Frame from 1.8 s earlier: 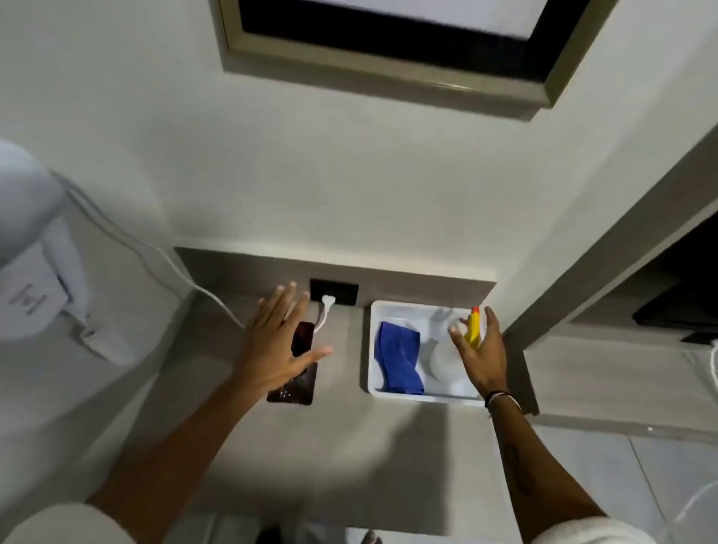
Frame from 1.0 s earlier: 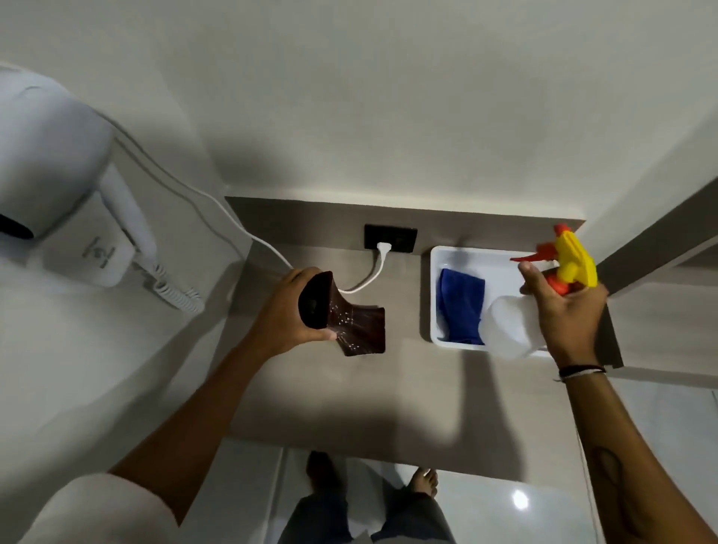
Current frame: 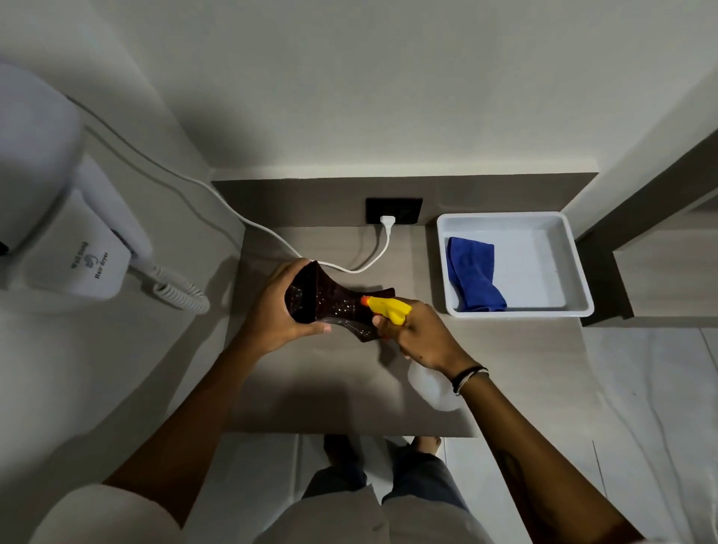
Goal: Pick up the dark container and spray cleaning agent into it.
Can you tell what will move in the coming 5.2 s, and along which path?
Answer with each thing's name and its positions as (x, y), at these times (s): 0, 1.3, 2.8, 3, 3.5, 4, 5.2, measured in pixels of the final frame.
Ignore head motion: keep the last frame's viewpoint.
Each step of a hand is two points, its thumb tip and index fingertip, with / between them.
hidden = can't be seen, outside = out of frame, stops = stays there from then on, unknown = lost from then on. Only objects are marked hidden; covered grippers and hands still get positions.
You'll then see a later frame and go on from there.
dark red hourglass-shaped container: (339, 303) (347, 305) (354, 305) (351, 304) (358, 308) (356, 313) (365, 308)
spray bottle with yellow and red head: (424, 365) (426, 372) (441, 377) (429, 372) (472, 371) (456, 372) (492, 369)
left hand: (332, 328)/(312, 265) (328, 331)/(321, 270) (342, 345)/(318, 267) (337, 344)/(325, 269) (336, 343)/(325, 291) (344, 313)/(321, 268) (349, 338)/(333, 267)
right hand: (376, 316)/(369, 297) (374, 324)/(368, 299) (392, 327)/(387, 304) (375, 320)/(367, 299) (415, 322)/(424, 318) (409, 317)/(409, 305) (462, 304)/(465, 304)

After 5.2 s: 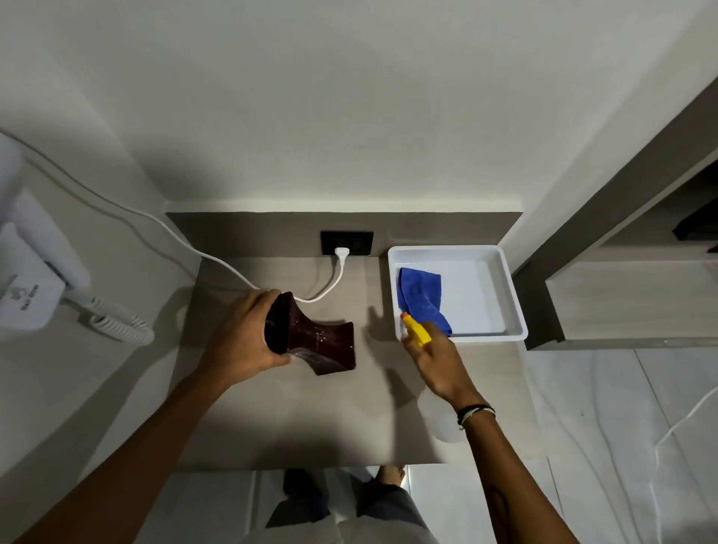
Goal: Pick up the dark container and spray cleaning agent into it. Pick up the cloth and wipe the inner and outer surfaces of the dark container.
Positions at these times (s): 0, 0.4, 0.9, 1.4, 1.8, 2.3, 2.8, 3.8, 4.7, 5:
dark red hourglass-shaped container: (311, 337) (318, 329) (320, 328) (320, 327) (313, 327) (314, 341) (284, 336) (303, 344) (311, 342) (296, 337)
spray bottle with yellow and red head: (435, 393) (488, 282) (479, 286) stops
blue cloth: (422, 298) (422, 298) (422, 298) (422, 298) (416, 294) (286, 348) (299, 344) (359, 365) (352, 356) (313, 346)
left hand: (296, 367)/(282, 296) (328, 360)/(310, 289) (333, 359)/(311, 289) (334, 354)/(307, 284) (320, 352)/(300, 289) (278, 370)/(272, 309) (274, 371)/(265, 307) (275, 370)/(263, 306) (288, 371)/(271, 305) (287, 367)/(271, 307)
right hand: (404, 331)/(408, 331) (490, 246)/(493, 244) (486, 260)/(526, 247) (401, 310)/(413, 273) (420, 304)/(420, 273) (298, 376)/(290, 323) (315, 375)/(304, 319) (364, 363)/(363, 328) (359, 362)/(365, 318) (325, 380)/(316, 325)

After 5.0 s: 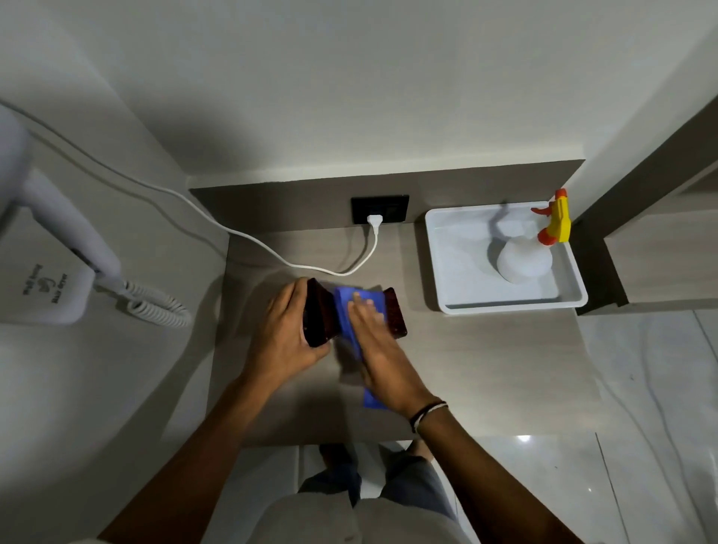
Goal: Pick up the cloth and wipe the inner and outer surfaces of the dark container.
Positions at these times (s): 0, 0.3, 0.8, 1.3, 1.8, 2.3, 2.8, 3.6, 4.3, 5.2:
dark red hourglass-shaped container: (337, 313) (372, 318) (369, 319) (349, 328) (358, 321) (360, 325) (377, 320) (374, 318) (347, 330) (340, 320)
blue cloth: (356, 322) (337, 333) (319, 326) (417, 342) (413, 330) (408, 330) (338, 342) (336, 327) (402, 339) (383, 319)
left hand: (330, 344)/(307, 282) (332, 337)/(322, 284) (328, 335)/(311, 293) (337, 321)/(305, 286) (345, 368)/(305, 269) (326, 360)/(312, 278) (330, 350)/(316, 288) (318, 347)/(308, 294) (337, 327)/(295, 261) (316, 360)/(301, 301)
right hand: (369, 356)/(357, 299) (345, 364)/(337, 301) (335, 360)/(319, 303) (415, 343)/(399, 304) (413, 328)/(399, 300) (411, 327)/(391, 305) (350, 370)/(338, 311) (343, 357)/(335, 303) (405, 337)/(393, 302) (385, 353)/(376, 299)

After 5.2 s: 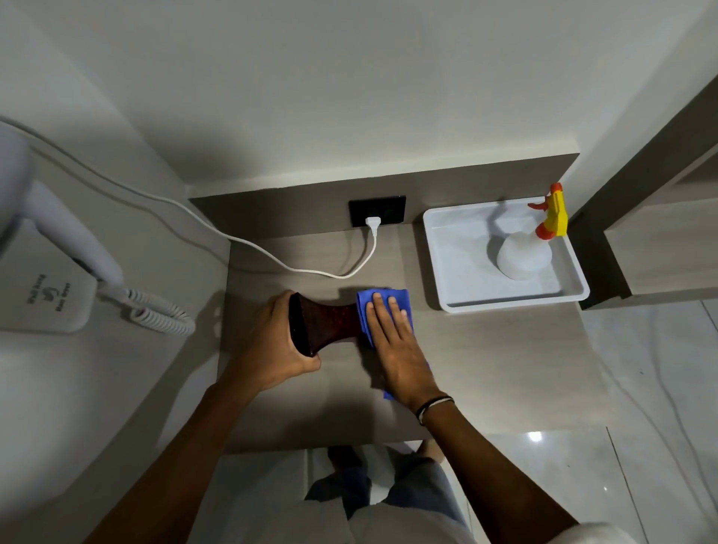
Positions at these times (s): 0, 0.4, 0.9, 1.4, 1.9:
dark red hourglass-shaped container: (341, 322) (336, 323) (347, 327) (369, 318) (379, 312)
blue cloth: (384, 320) (373, 323) (389, 331) (453, 275) (454, 254)
left hand: (318, 363)/(302, 305) (319, 363)/(302, 307) (322, 366)/(310, 310) (363, 351)/(340, 282) (413, 343)/(364, 263)
right hand: (387, 354)/(376, 300) (378, 355)/(365, 305) (392, 365)/(380, 315) (473, 273)/(465, 239) (442, 273)/(447, 242)

